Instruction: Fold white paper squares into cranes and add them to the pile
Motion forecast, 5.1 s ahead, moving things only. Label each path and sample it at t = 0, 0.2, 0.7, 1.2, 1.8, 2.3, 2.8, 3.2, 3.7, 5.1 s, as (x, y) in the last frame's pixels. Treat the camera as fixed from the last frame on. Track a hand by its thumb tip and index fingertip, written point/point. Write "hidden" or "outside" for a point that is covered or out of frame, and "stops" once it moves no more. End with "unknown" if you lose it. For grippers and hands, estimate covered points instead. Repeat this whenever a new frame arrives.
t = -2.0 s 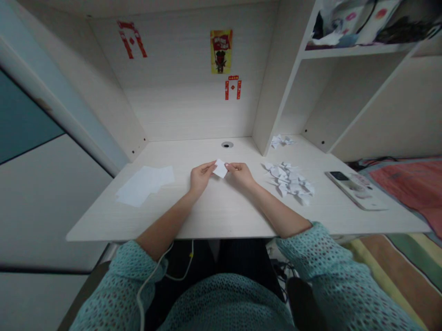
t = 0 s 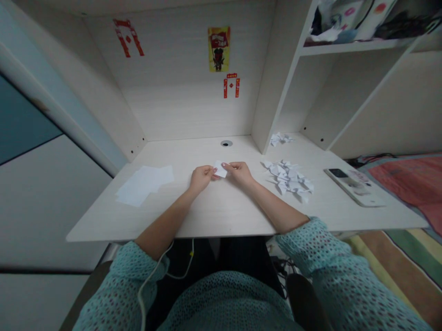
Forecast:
folded white paper square: (220, 169) (221, 169) (220, 173) (215, 176) (217, 171) (223, 171) (222, 170) (224, 169) (226, 160) (214, 166)
left hand: (218, 169)/(218, 174) (218, 168)/(219, 174) (217, 167)/(215, 175) (214, 165)/(213, 171) (215, 167)/(213, 173) (219, 170)/(218, 175) (217, 172)/(213, 173) (219, 172)/(214, 173) (213, 166)/(217, 167) (212, 162)/(214, 164)
right hand: (223, 165)/(226, 174) (225, 163)/(226, 173) (222, 166)/(224, 174) (218, 174)/(219, 179) (221, 167)/(221, 173) (224, 165)/(224, 167) (224, 165)/(224, 166) (225, 164)/(225, 165) (231, 159)/(231, 158) (216, 177)/(215, 164)

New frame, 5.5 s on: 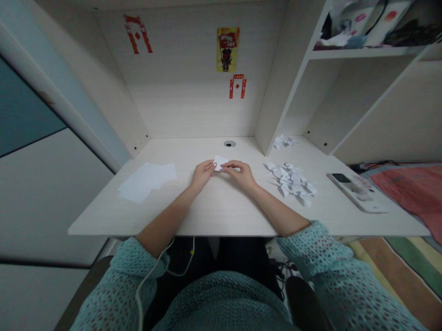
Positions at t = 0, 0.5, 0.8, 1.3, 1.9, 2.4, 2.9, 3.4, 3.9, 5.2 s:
right hand: (223, 169)/(222, 167) (230, 162)/(229, 166) (229, 163)/(227, 165) (226, 167)/(225, 161) (228, 163)/(228, 161) (228, 163)/(228, 160) (229, 163)/(229, 160) (227, 165)/(226, 161) (229, 163)/(229, 161) (230, 163)/(239, 163)

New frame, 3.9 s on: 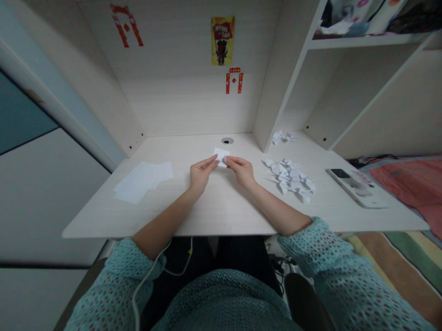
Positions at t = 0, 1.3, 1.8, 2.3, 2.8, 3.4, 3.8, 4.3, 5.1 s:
folded white paper square: (221, 156) (221, 159) (222, 159) (220, 159) (222, 167) (215, 161) (221, 158) (220, 158) (217, 158)
left hand: (219, 163)/(216, 155) (220, 165)/(217, 159) (220, 166)/(216, 159) (219, 164)/(219, 160) (222, 165)/(222, 164) (215, 161)/(216, 164) (213, 161)/(209, 147) (218, 166)/(219, 154) (215, 161)/(216, 158)
right hand: (225, 161)/(225, 158) (227, 161)/(236, 160) (223, 166)/(230, 158) (225, 161)/(236, 163) (226, 163)/(226, 160) (220, 168)/(220, 164) (228, 162)/(225, 157) (225, 163)/(222, 155) (223, 164)/(222, 159)

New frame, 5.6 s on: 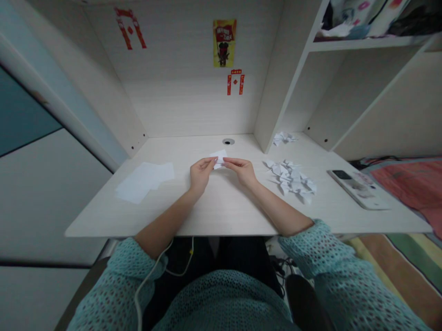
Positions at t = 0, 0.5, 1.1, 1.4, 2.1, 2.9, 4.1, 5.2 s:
left hand: (216, 161)/(217, 159) (217, 161)/(217, 160) (219, 164)/(209, 157) (221, 164)/(218, 162) (221, 166)/(218, 170) (215, 162)/(214, 170) (215, 162)/(216, 153) (217, 163)/(215, 161)
right hand: (225, 164)/(224, 160) (224, 165)/(224, 161) (224, 166)/(223, 162) (225, 165)/(225, 162) (221, 168)/(222, 169) (227, 162)/(223, 169) (225, 164)/(224, 159) (224, 165)/(223, 162)

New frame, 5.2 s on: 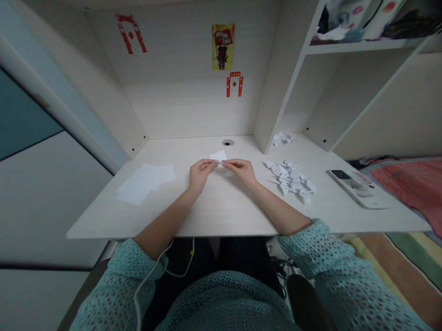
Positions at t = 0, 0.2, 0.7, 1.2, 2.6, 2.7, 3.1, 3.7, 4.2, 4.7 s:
folded white paper square: (218, 158) (218, 158) (218, 158) (219, 159) (219, 161) (217, 162) (219, 163) (212, 160) (220, 168) (215, 171)
left hand: (217, 164)/(215, 162) (217, 164)/(215, 163) (217, 164)/(215, 163) (217, 164)/(215, 163) (221, 167)/(219, 166) (221, 166)/(219, 168) (222, 166)/(220, 167) (212, 161)/(211, 166) (222, 172)/(218, 173) (215, 163)/(212, 155)
right hand: (224, 165)/(223, 163) (225, 165)/(224, 162) (224, 165)/(224, 162) (224, 166)/(224, 161) (225, 165)/(225, 163) (224, 166)/(224, 164) (221, 169)/(224, 164) (230, 162)/(230, 155) (223, 167)/(222, 158) (217, 178)/(214, 171)

